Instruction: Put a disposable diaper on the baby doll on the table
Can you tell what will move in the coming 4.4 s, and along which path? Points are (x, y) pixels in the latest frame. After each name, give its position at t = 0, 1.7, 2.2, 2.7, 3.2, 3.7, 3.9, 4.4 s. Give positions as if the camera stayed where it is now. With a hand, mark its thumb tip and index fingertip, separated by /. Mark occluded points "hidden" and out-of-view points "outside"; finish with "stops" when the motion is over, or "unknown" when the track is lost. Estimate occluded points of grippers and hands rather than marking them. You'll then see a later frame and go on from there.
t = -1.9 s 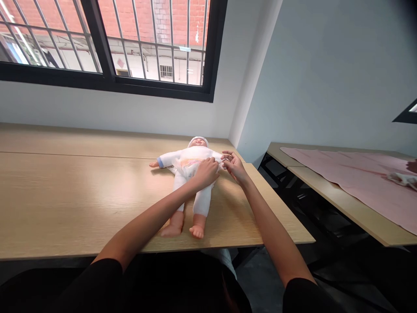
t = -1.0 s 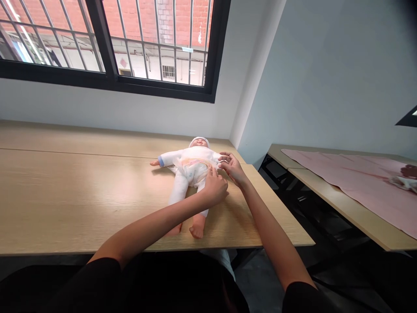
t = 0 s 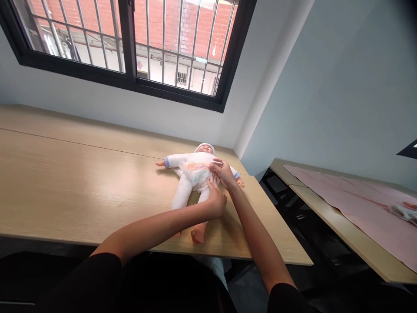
baby doll in white outfit: (197, 176) (210, 179) stops
white disposable diaper: (198, 174) (207, 173) stops
left hand: (222, 210)/(223, 198) (190, 183)/(189, 177) unknown
right hand: (211, 164)/(215, 160) (213, 174)/(209, 163) stops

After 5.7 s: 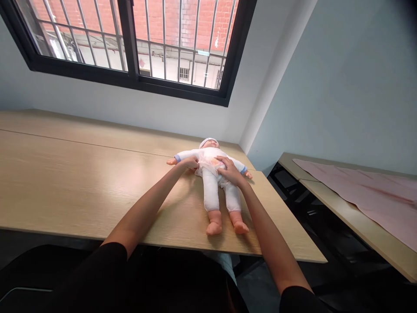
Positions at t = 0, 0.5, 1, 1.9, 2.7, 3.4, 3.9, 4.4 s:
right hand: (219, 170)/(214, 159) (220, 170)/(215, 158) (220, 170)/(215, 158) (219, 169)/(215, 159) (211, 166)/(207, 166) (205, 172)/(206, 157) (206, 174)/(210, 151) (218, 161)/(221, 148)

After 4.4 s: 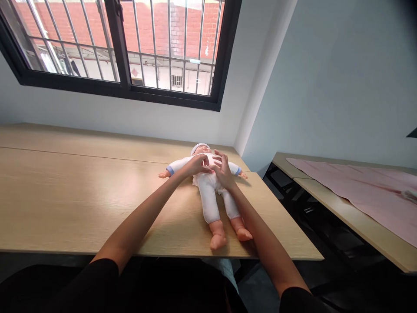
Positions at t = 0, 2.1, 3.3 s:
right hand: (211, 166)/(214, 152) (214, 163)/(219, 174) (214, 163)/(219, 172)

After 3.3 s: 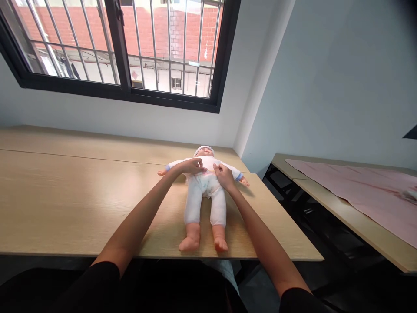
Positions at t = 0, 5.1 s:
baby doll in white outfit: (206, 183) (278, 262)
white disposable diaper: (206, 179) (233, 224)
left hand: (207, 171)/(201, 170) (215, 239)/(232, 243)

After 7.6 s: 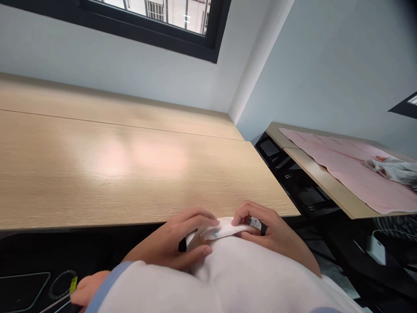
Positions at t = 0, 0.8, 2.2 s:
baby doll in white outfit: (238, 278) (237, 277) (238, 268)
white disposable diaper: (226, 228) (230, 225) (233, 223)
left hand: (209, 246)/(221, 229) (218, 227)/(223, 232) (214, 270)/(228, 242)
right hand: (241, 231)/(237, 232) (230, 229)/(236, 229) (231, 225)/(234, 221)

